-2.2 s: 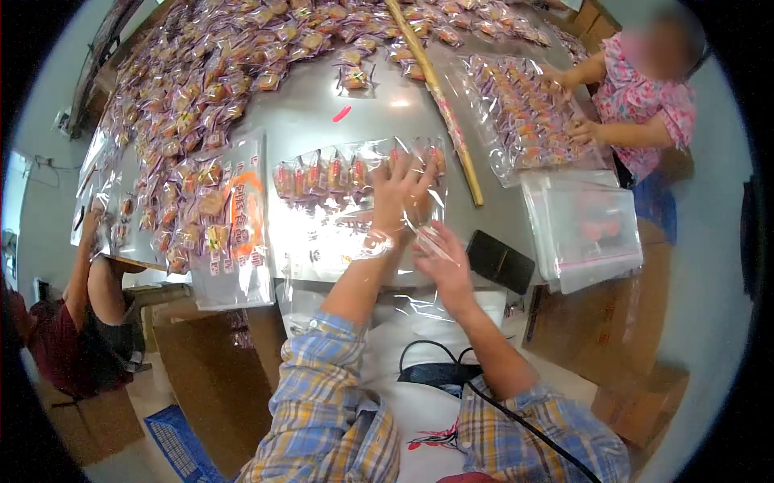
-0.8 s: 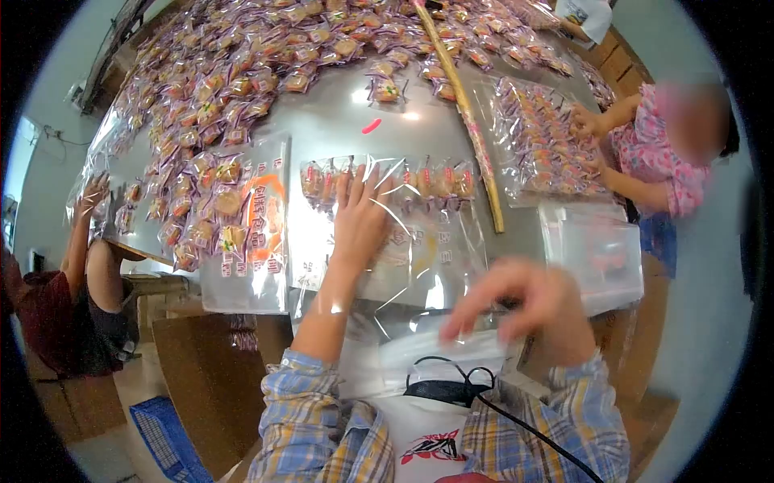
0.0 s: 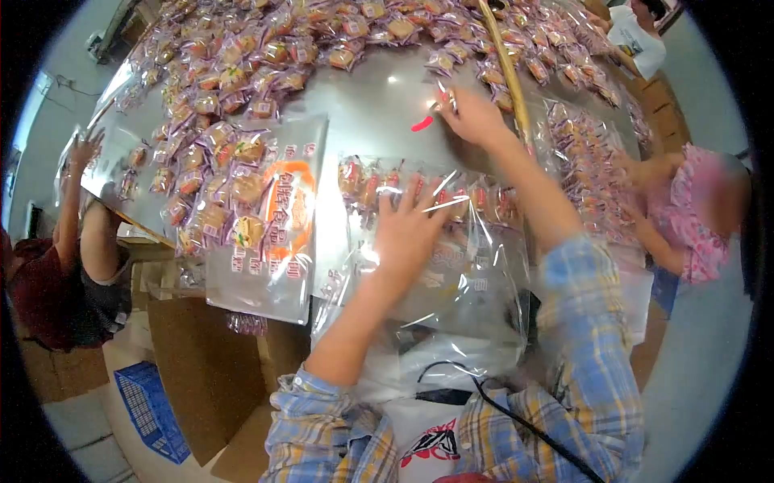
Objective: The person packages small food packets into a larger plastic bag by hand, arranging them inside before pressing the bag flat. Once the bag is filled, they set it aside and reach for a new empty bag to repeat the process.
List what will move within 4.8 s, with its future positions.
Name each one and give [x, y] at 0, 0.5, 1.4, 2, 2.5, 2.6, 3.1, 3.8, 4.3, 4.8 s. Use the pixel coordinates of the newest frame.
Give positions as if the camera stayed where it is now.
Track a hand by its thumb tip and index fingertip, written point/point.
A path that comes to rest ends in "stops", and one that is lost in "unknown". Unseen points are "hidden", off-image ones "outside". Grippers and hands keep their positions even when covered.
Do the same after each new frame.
large clear plastic bag: [423, 266] [432, 268] [442, 277] [436, 269] [439, 268] [438, 271] [436, 270] [430, 263] [426, 253] [422, 256]
small purple-wrapped pastry packet: [445, 100] [429, 403] [472, 230] [461, 212] hidden hidden hidden hidden hidden hidden
row of wrapped pastry packets: [428, 193] [437, 195] [437, 211] [427, 208] [427, 207] [429, 208] [427, 201] [423, 199] [420, 180] [418, 181]
left hand: [435, 234]/[446, 201] [439, 225]/[454, 201] [440, 230]/[435, 200] [424, 220]/[422, 197] [419, 221]/[414, 198] [421, 222]/[417, 199] [423, 221]/[416, 199] [421, 214]/[416, 193] [421, 193]/[422, 170] [431, 202]/[433, 170]
right hand: [443, 115]/[454, 90] [432, 430]/[412, 391] [459, 234]/[483, 226] [449, 223]/[471, 192] [434, 210]/[444, 176] [437, 211]/[444, 176] [439, 206]/[446, 185] [430, 211]/[436, 173] [448, 207]/[450, 171] [447, 193]/[449, 160]

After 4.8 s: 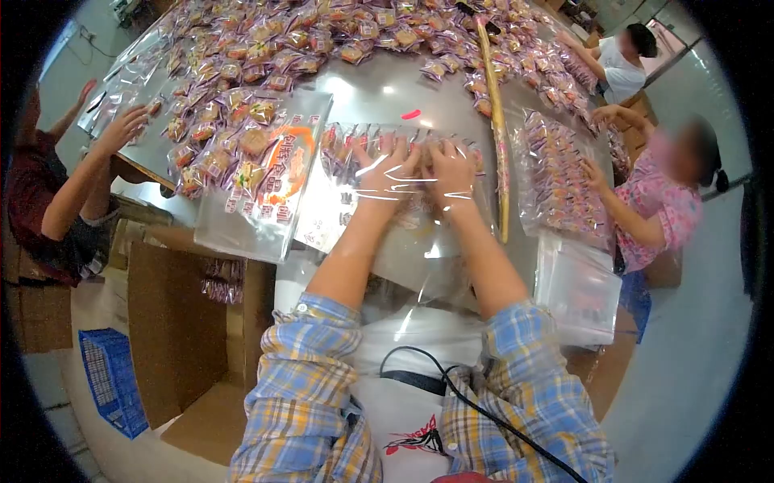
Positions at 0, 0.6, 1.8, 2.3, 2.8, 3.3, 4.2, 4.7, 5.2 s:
large clear plastic bag: [399, 220] [402, 218] [394, 203] [400, 206] [399, 205] [400, 211] [405, 207] [403, 206] [411, 201]
row of wrapped pastry packets: [403, 153] [404, 151] [403, 148] [410, 155] [407, 154] [418, 155] [422, 150] [423, 147] [432, 144]
left hand: [412, 172]/[417, 145] [410, 160]/[414, 136] [422, 151]/[424, 137] [451, 172]/[461, 150] [449, 163]/[459, 141] [427, 181]/[430, 153] [366, 168]/[382, 131] [366, 171]/[374, 138] [373, 142]/[378, 120]
right hand: [426, 167]/[431, 138] [442, 174]/[445, 147] [435, 186]/[437, 158] [425, 215]/[443, 192] [426, 218]/[442, 197] [432, 204]/[452, 178] [394, 179]/[403, 147] [382, 167]/[373, 136] [386, 162]/[389, 132]

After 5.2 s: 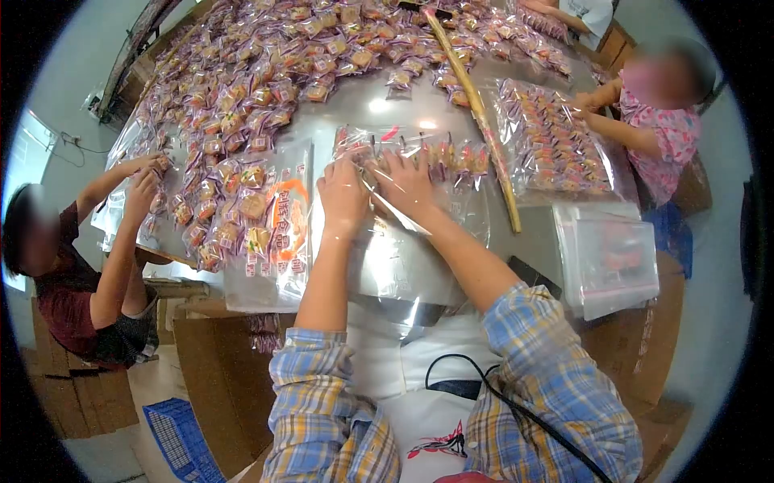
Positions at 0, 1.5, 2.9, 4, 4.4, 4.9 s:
large clear plastic bag: [411, 220] [414, 214] [411, 277] [406, 266] [407, 259] [410, 250]
row of wrapped pastry packets: [414, 158] [424, 153] [405, 213] [406, 208] [408, 204] [412, 189]
left hand: [356, 176]/[354, 153] [336, 258]/[329, 248] [365, 259]/[344, 251] [355, 212]/[351, 194] [357, 205]/[353, 194] [356, 200]/[357, 188]
right hand: [376, 189]/[369, 160] [386, 169]/[381, 152] [369, 252]/[361, 222] [365, 241]/[364, 207] [375, 220]/[374, 198] [381, 219]/[367, 192]

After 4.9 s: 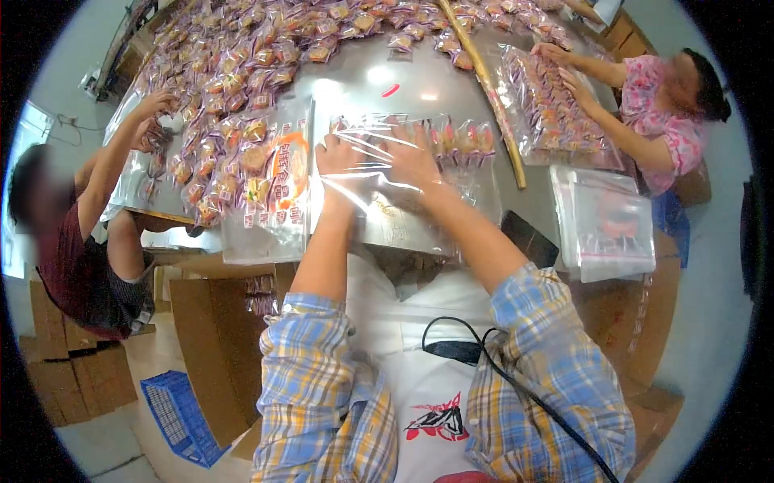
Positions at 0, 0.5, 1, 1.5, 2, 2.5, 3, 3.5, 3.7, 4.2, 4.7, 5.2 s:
large clear plastic bag: [409, 199] [411, 196] [413, 191] [414, 190] [413, 186] [413, 178] stops
row of wrapped pastry packets: [411, 140] [412, 139] [415, 136] [410, 125] [409, 123] [409, 118] [407, 118] [407, 112] stops
left hand: [356, 149]/[357, 137] [353, 146]/[354, 132] [375, 159]/[376, 125] [380, 146]/[386, 120] [398, 153]/[397, 111] [390, 129]/[389, 105] [388, 127]/[394, 108] [380, 124]/[376, 105] [381, 126]/[377, 108] [391, 137]/[381, 101] [374, 126]/[370, 103] [378, 119]/[374, 96]
right hand: [380, 169]/[367, 141] [378, 157]/[375, 139] [381, 154]/[383, 119] [409, 146]/[404, 119] [416, 154]/[412, 127] [408, 146]/[407, 119] [413, 133]/[404, 113] [406, 134]/[407, 117] [406, 128]/[399, 106] [396, 123]/[387, 101] [398, 120]/[391, 108] [398, 127]/[393, 105]

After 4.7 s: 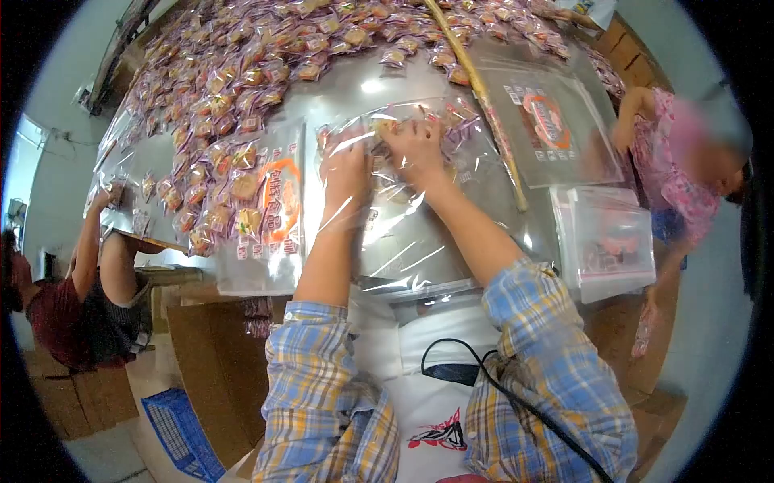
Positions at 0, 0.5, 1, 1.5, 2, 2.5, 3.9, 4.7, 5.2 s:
left hand: [368, 153]/[363, 129] [372, 144]/[367, 119] [389, 145]/[382, 134] [404, 151]/[399, 127] [398, 148]/[393, 128] [416, 164]/[405, 125] [396, 133]/[394, 104] [418, 152]/[407, 111] [418, 137]/[419, 113]
right hand: [393, 145]/[385, 131] [392, 152]/[387, 129] [410, 158]/[409, 126] [413, 166]/[411, 134] [419, 140]/[419, 124] [436, 147]/[426, 123] [424, 134]/[422, 111] [443, 188]/[442, 167] [441, 139]/[436, 117]

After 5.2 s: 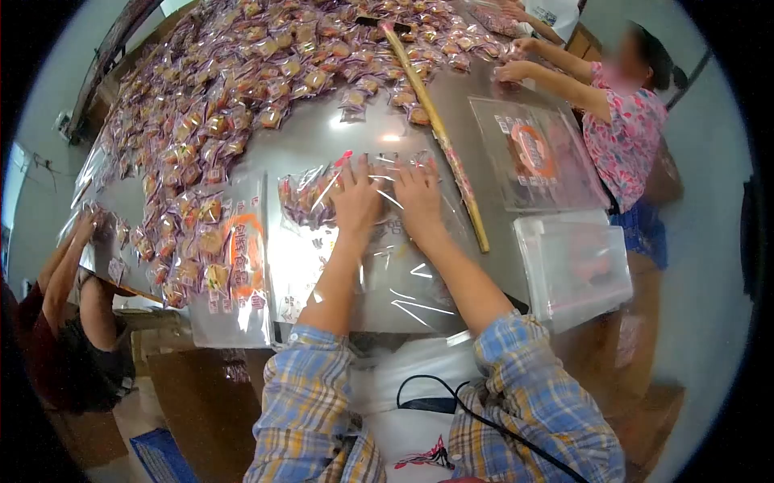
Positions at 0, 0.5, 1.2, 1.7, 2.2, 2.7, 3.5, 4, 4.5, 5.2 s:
large clear plastic bag: [373, 244] [371, 247] [371, 248] [366, 246] [366, 244] [373, 248] [371, 261] [366, 260] [369, 256] [368, 253]
left hand: [377, 186]/[377, 162] [377, 189]/[378, 167] [375, 196]/[373, 165] [408, 200]/[418, 169] [412, 180]/[413, 164] [405, 198]/[400, 171] [324, 222]/[320, 197] [324, 221]/[322, 197] [320, 213]/[316, 196] [346, 278]/[329, 250]
right hand: [399, 187]/[393, 165] [408, 194]/[399, 174] [394, 193]/[390, 163] [394, 251]/[409, 217] [395, 266]/[398, 238] [394, 260]/[399, 231] [376, 209]/[365, 187] [347, 220]/[334, 187] [340, 200]/[338, 190] [313, 225]/[312, 190]

